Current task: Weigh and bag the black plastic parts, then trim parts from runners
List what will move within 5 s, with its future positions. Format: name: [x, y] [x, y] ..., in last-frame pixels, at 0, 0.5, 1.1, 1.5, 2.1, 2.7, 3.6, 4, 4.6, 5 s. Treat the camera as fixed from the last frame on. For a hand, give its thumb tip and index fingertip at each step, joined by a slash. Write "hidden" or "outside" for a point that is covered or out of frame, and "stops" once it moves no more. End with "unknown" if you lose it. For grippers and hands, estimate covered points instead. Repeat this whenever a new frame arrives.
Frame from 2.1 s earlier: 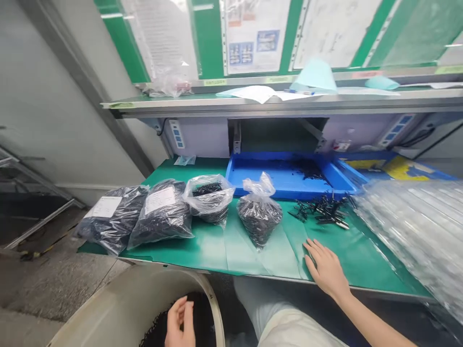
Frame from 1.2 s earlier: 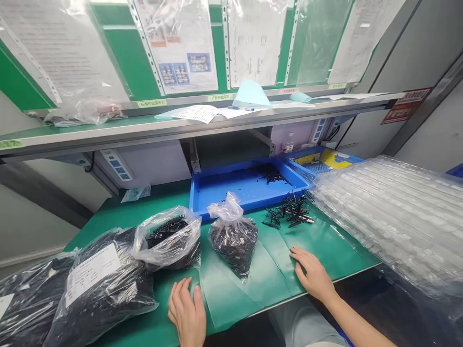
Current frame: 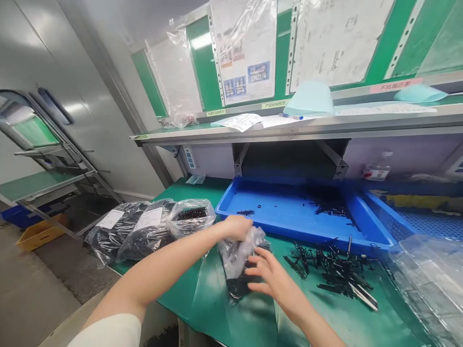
small clear bag of black parts: [240, 263] [241, 258] [245, 269] [247, 268] [248, 263] [246, 268] [264, 252] [230, 171] [212, 185] [221, 191]
left hand: [246, 240]/[249, 234] [234, 202]/[226, 200] [224, 223]/[220, 217] [218, 230]/[217, 228] [212, 222]/[210, 221] [219, 259]/[220, 248] [208, 208]/[209, 216] [198, 145]/[201, 150] [202, 166]/[201, 169] [216, 171]/[215, 172]
right hand: [256, 258]/[252, 250] [271, 242]/[281, 250] [270, 258]/[273, 247] [268, 244]/[267, 252] [278, 249]/[276, 250] [255, 282]/[257, 265] unknown

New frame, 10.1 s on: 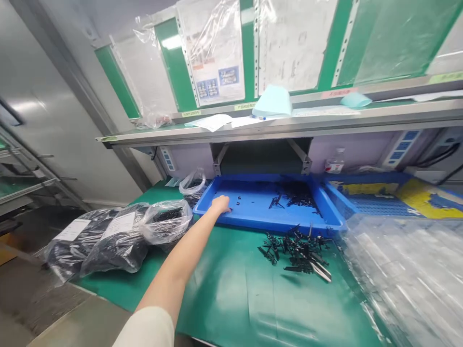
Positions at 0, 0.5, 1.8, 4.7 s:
black plastic runners, gathered bunch: [226, 209] [268, 284] [291, 344] [266, 344]
left hand: [235, 203]/[233, 201] [260, 276]/[276, 266] [294, 324]/[281, 326] unknown

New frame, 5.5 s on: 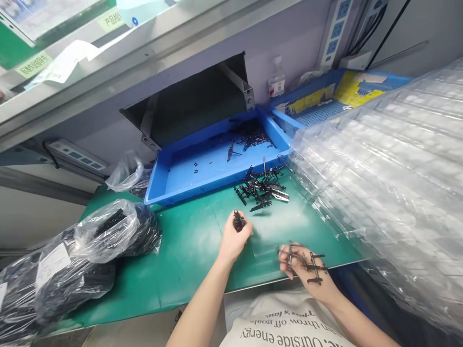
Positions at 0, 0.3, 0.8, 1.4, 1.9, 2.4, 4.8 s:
black plastic runners, gathered bunch: [305, 263] [308, 261] [281, 249] [283, 246] [280, 257] [296, 249] [281, 258]
handful of trimmed black parts: [238, 222] [236, 230] [231, 249] [229, 252] [239, 252] [200, 203] [195, 208]
black runner with parts: [241, 195] [256, 206] [254, 246] hidden hidden hidden hidden
left hand: [255, 223]/[246, 223] [252, 206]/[254, 203] [250, 252]/[242, 253] [241, 247]/[240, 249] [248, 252]/[252, 257] [200, 205]/[199, 204] [242, 238]/[243, 248]
right hand: [289, 257]/[282, 260] [288, 258]/[292, 265] [266, 247]/[257, 241] [269, 247]/[269, 246] [263, 256]/[263, 254] [286, 253]/[281, 254] [271, 259]/[263, 262]

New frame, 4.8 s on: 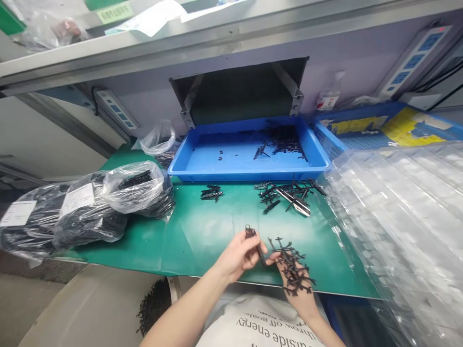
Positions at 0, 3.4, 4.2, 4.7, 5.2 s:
black plastic runners, gathered bunch: [292, 267] [298, 261] [300, 264] [301, 266] [307, 263]

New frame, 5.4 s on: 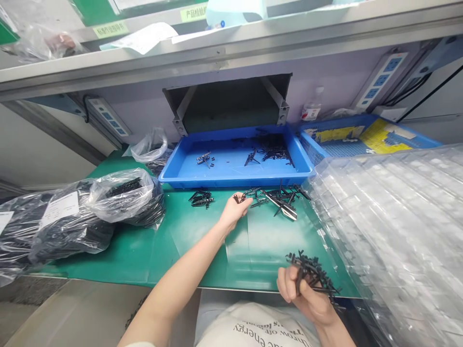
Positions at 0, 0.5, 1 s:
black plastic runners, gathered bunch: [313, 273] [288, 253] [279, 256]
few trimmed black parts: [238, 200] [242, 238] [237, 276]
black runner with parts: [255, 196] [258, 212] [250, 241]
left hand: [249, 199]/[249, 202] [251, 227]/[257, 223] [248, 266]/[258, 260]
right hand: [300, 279]/[289, 279] [275, 253]/[270, 250] [262, 258]/[258, 251]

